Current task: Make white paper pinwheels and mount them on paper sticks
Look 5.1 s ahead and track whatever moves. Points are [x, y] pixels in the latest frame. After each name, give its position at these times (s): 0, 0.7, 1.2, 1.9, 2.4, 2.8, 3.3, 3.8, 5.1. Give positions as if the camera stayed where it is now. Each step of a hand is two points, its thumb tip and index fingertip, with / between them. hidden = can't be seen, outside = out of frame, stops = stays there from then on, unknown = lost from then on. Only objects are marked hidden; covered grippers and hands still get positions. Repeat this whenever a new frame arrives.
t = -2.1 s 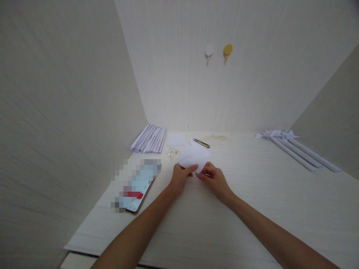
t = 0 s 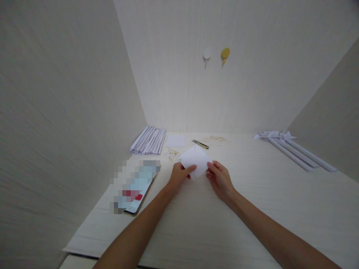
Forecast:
right hand: [207, 163]/[209, 167] [197, 174]/[196, 176] [196, 174]/[197, 178] [198, 175]/[197, 175] [198, 176]/[199, 175] [198, 178]/[197, 174] [196, 176]/[198, 179] [195, 173]/[196, 176] [194, 177]/[195, 180]

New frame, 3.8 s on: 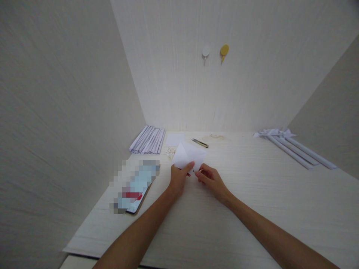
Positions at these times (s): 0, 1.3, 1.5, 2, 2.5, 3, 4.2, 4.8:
white paper pinwheel sheet: [188, 156] [195, 160] [194, 159] [193, 159] [193, 159] [191, 158] [187, 157] [190, 159]
right hand: [195, 172]/[196, 175] [194, 176]/[194, 179] [195, 175]/[197, 181] [197, 172]/[199, 179] [202, 166]/[206, 172] [197, 170]/[201, 177] [196, 174]/[199, 178] [198, 173]/[196, 171]

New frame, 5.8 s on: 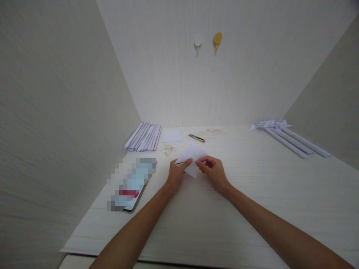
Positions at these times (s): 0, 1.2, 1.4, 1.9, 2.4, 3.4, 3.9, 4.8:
white paper pinwheel sheet: [191, 158] [193, 168] [192, 168] [191, 165] [187, 159] [190, 158] stops
left hand: [193, 159]/[192, 159] [192, 169]/[190, 171] [192, 169]/[190, 171] [190, 165]/[189, 167] [187, 158]/[187, 157] [192, 160]/[193, 163] [193, 160]/[194, 162] [194, 162]/[194, 164]
right hand: [196, 162]/[198, 164] [196, 168]/[196, 171] [196, 169]/[196, 171] [196, 166]/[197, 161] [193, 172]/[192, 167] [195, 163]/[195, 167] [197, 161]/[199, 167] [197, 161]/[199, 168]

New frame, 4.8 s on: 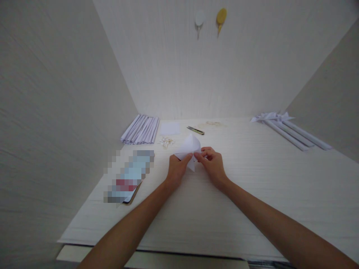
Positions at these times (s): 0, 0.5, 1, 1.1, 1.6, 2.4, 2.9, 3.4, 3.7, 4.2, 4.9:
white paper pinwheel sheet: [190, 151] [190, 150] [194, 151] [194, 151] [189, 160] [185, 156] [188, 152] stops
left hand: [193, 154]/[193, 156] [192, 155]/[191, 154] [193, 157]/[194, 156] [193, 157]/[194, 156] [188, 161]/[191, 161] [186, 155]/[185, 151] [189, 151]/[187, 149] [191, 153]/[190, 154] [192, 154]/[192, 154] [192, 155]/[191, 156] [192, 156]/[191, 159]
right hand: [195, 153]/[198, 160] [195, 154]/[198, 160] [196, 153]/[206, 150] [196, 153]/[206, 149] [193, 159]/[201, 149] [196, 158]/[201, 150] [191, 161]/[192, 158] [196, 152]/[193, 157] [197, 152]/[196, 157] [196, 154]/[196, 160] [195, 155]/[197, 161]

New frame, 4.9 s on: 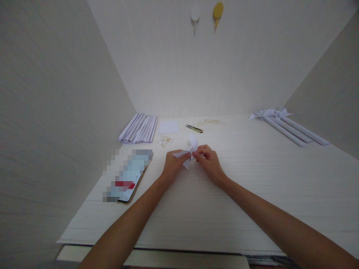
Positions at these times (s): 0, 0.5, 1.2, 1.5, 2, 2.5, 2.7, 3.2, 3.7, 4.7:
white paper pinwheel sheet: [188, 152] [189, 152] [188, 147] [192, 149] [195, 151] [189, 161] [190, 161] [190, 161] [188, 157] [179, 149]
left hand: [191, 154]/[189, 158] [192, 154]/[190, 157] [188, 150]/[187, 147] [193, 152]/[192, 148] [197, 157]/[196, 155] [190, 161]/[190, 160] [188, 162]/[189, 162] [188, 161]/[188, 163] [187, 156]/[184, 160] [178, 148]/[177, 148]
right hand: [194, 153]/[196, 159] [194, 153]/[196, 159] [192, 154]/[202, 150] [193, 152]/[202, 149] [197, 151]/[207, 145] [192, 161]/[198, 149] [192, 161]/[197, 148] [192, 161]/[198, 148] [193, 154]/[200, 146] [190, 159]/[190, 150]

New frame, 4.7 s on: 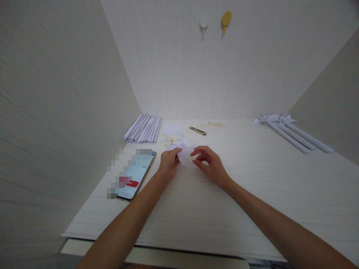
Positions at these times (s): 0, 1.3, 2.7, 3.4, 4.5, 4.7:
white paper pinwheel sheet: [183, 150] [193, 151] [194, 150] [197, 152] [192, 151] [197, 161]
left hand: [183, 149]/[181, 149] [194, 153]/[193, 153] [196, 154]/[194, 153] [194, 157]/[197, 156] [191, 153]/[189, 156] [195, 164]/[195, 163]
right hand: [194, 161]/[194, 151] [197, 152]/[198, 156] [198, 153]/[201, 156] [196, 156]/[204, 149] [212, 147]/[214, 147] [212, 148]/[216, 146]

